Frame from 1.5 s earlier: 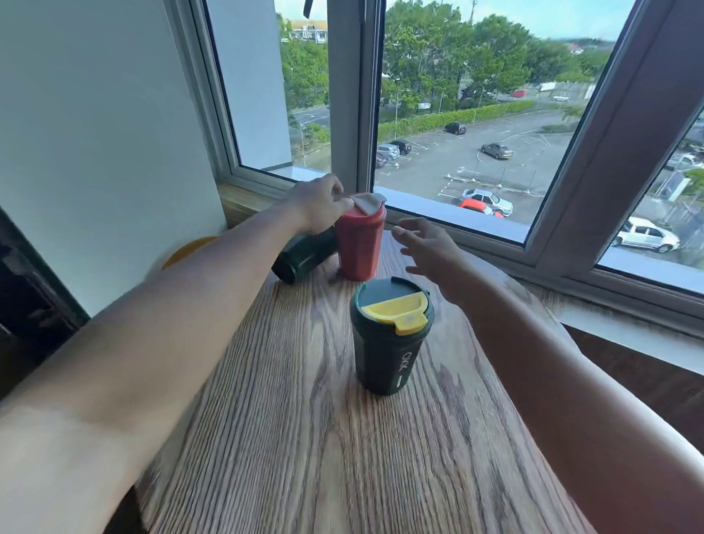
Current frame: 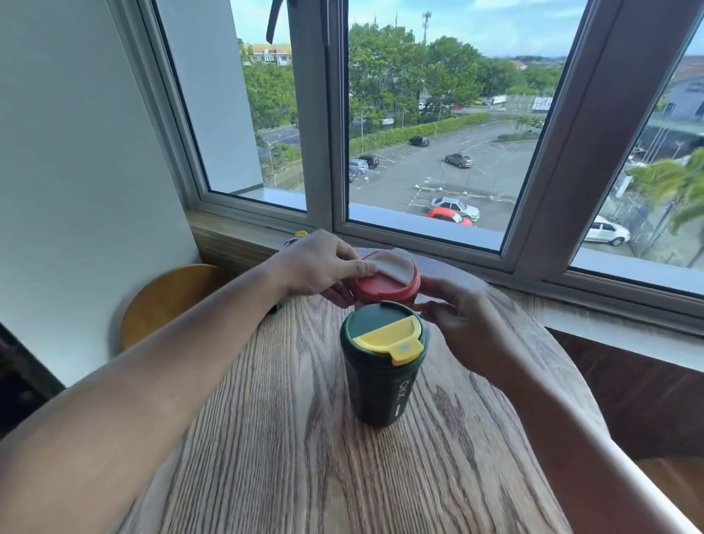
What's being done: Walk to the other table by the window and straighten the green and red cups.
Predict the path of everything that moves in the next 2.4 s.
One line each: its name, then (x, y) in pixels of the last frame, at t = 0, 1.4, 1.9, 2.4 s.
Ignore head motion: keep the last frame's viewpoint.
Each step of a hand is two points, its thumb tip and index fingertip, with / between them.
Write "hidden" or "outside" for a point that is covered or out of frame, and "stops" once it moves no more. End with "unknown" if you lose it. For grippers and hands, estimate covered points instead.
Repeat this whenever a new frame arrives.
dark green cup with yellow lid flap: (293, 241) (299, 274) (315, 318) (318, 318)
left hand: (374, 268)/(366, 279) (314, 290)/(295, 227) (311, 349)/(310, 266) (314, 354)/(316, 293)
right hand: (434, 314)/(403, 285) (404, 308)/(389, 296) stops

